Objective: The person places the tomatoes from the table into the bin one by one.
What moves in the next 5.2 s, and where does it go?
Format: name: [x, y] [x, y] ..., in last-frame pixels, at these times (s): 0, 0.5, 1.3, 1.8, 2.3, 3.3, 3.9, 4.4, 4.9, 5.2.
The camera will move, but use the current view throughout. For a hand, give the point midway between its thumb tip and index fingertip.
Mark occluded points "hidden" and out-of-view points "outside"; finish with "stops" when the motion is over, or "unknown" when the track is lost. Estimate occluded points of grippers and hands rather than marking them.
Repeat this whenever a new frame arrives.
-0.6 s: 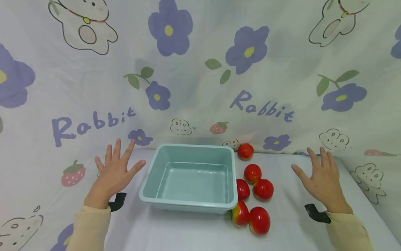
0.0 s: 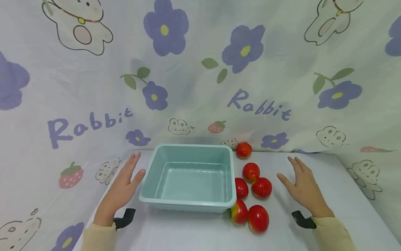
red tomato: [262, 188] [262, 188] [261, 187] [263, 185] [262, 178] [249, 169] [236, 171] [225, 175] [219, 177] [181, 192]
left hand: [134, 163] [146, 171] [146, 175] stops
right hand: [278, 168] [263, 179] [255, 188] [257, 185] [257, 178] [245, 170] [232, 172] [221, 177] [213, 180] [213, 182]

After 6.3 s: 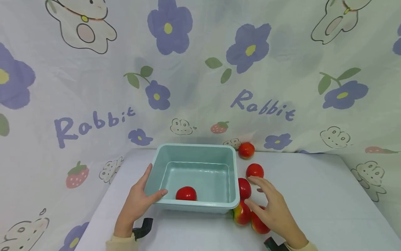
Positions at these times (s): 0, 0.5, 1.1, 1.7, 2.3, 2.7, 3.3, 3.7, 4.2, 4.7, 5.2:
red tomato: [259, 223] [259, 223] [259, 223] [260, 219] [262, 214] [261, 211] [260, 202] [259, 198] [254, 191] [249, 187] [242, 185]
right hand: [240, 191] [249, 201] [252, 213] [250, 223] [253, 215] [253, 212] [251, 202] [250, 197] [247, 191] [242, 185] [234, 184]

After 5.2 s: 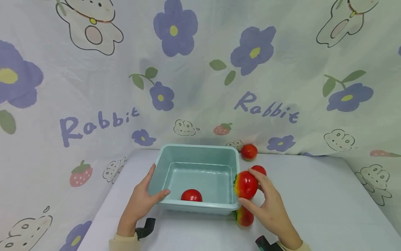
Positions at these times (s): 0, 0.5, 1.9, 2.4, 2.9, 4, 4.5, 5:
red tomato: [246, 185] [238, 184] [193, 174] stops
right hand: [237, 185] [228, 185] [218, 188] [232, 187] [241, 190] [234, 206] [232, 214] [233, 219]

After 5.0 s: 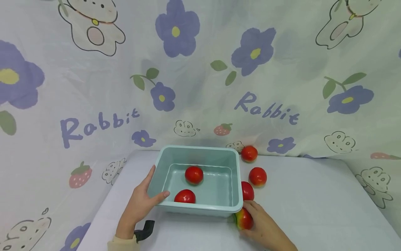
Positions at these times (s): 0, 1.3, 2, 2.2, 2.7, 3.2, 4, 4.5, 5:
red tomato with yellow top: [244, 219] [255, 201] [260, 192] [261, 190] [258, 187] [249, 185] [236, 184] [232, 179] [222, 183]
left hand: [153, 179] [153, 179] [153, 179] [153, 179] [153, 179] [153, 179] [153, 179] [155, 176] [156, 168]
right hand: [233, 222] [244, 201] [250, 193] [251, 191] [248, 187] [239, 184] [227, 185] [221, 180] [217, 172]

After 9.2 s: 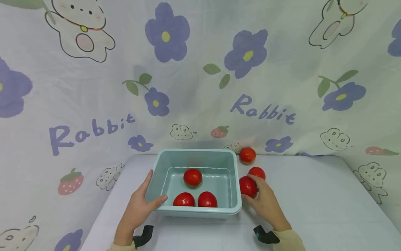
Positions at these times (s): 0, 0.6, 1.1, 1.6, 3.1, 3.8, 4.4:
red tomato: [248, 187] [250, 184] [252, 182] [252, 183] [232, 191] [225, 194] [218, 204]
right hand: [239, 188] [241, 185] [244, 181] [246, 181] [225, 190] [216, 195] [217, 196]

